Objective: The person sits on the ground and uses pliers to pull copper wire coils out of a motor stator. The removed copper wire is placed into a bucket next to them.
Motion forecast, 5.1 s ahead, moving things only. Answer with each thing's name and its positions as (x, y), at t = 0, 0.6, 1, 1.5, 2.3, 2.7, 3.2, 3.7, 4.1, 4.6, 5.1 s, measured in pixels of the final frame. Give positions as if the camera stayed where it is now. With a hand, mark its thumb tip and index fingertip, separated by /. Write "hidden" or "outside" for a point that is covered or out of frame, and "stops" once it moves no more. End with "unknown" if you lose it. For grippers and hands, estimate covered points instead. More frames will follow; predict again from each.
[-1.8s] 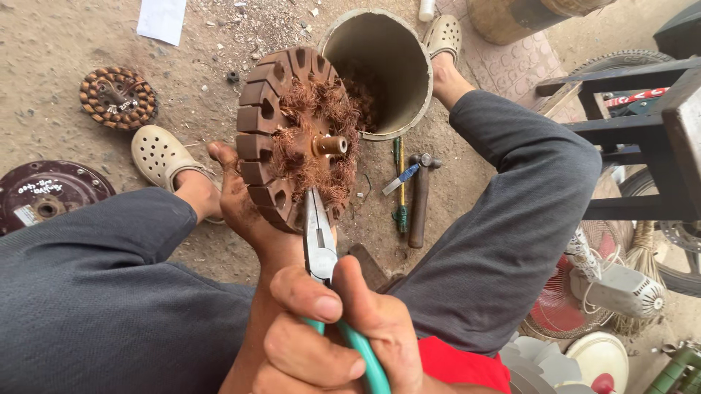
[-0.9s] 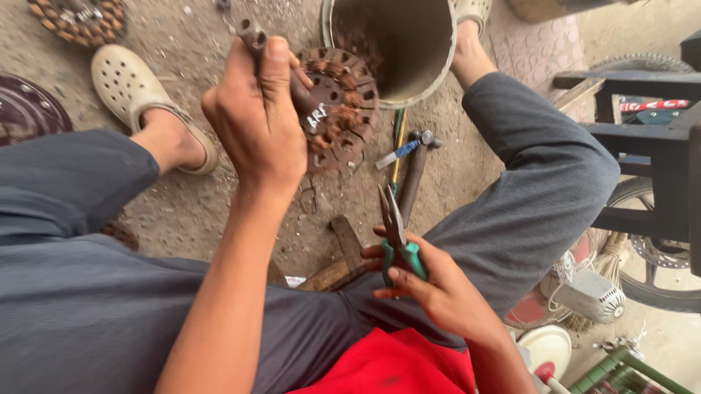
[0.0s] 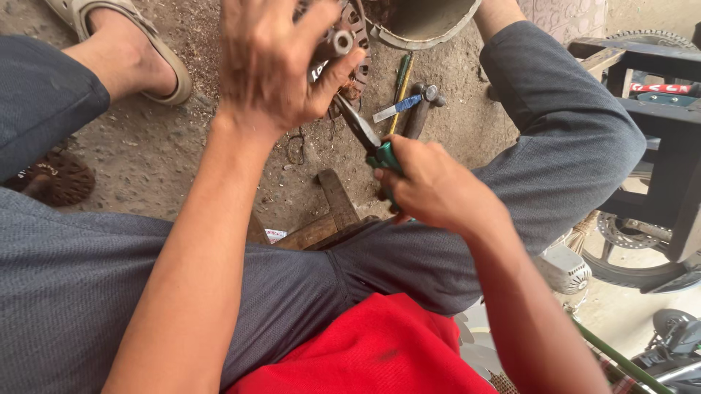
rusty motor stator with shaft and copper coils: (318, 49) (316, 64) (313, 62) (311, 59) (310, 61) (297, 64) (306, 63) (306, 61) (307, 60) (310, 59) (314, 62)
green-handled needle-nose pliers: (376, 151) (365, 143) (355, 143) (356, 148) (346, 142) (346, 155) (347, 152) (360, 158) (361, 142) (363, 147) (358, 148)
left hand: (362, 58)/(319, 29) (364, 72)/(318, 30) (361, 88)/(312, 35) (357, 81)/(311, 35) (360, 75)/(312, 37) (363, 79)/(310, 9) (364, 71)/outside (362, 66)/(309, 4) (363, 61)/outside (362, 61)/(314, 16) (357, 59)/(316, 26)
right hand: (375, 172)/(386, 168) (398, 166)/(343, 103) (365, 169)/(339, 120) (362, 179)/(341, 126) (356, 176)/(338, 128) (352, 184)/(335, 128) (353, 169)/(339, 128) (360, 177)/(342, 119) (370, 165)/(345, 111) (370, 172)/(353, 106) (359, 166)/(354, 113)

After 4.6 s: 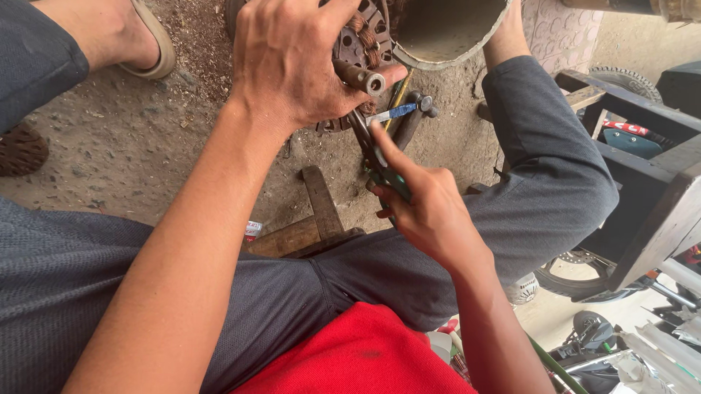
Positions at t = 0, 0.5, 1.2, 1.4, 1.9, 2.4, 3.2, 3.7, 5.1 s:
green-handled needle-nose pliers: (377, 166) (369, 163) (360, 156) (358, 156) (364, 149) (361, 148) (364, 161) (359, 170) (378, 157)
left hand: (396, 78)/(352, 17) (391, 75)/(351, 27) (376, 59)/outside (378, 63)/outside (376, 58)/outside (378, 61)/outside (367, 57)/outside (375, 52)/outside (369, 51)/outside
right hand: (379, 192)/(375, 122) (366, 180)/(372, 127) (351, 165)/(365, 122) (353, 167)/(365, 120) (355, 160)/(362, 149) (353, 164)/(364, 142) (351, 164)/(354, 141) (347, 184)/(340, 163) (377, 177)/(406, 124)

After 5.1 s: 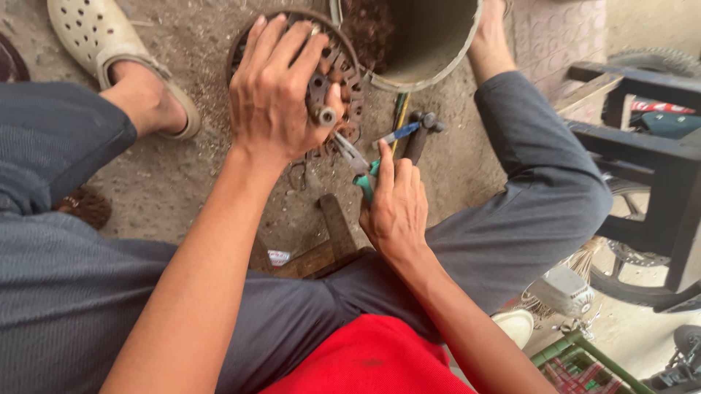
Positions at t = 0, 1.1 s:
right hand: (369, 189)/(383, 139) (352, 202)/(371, 202)

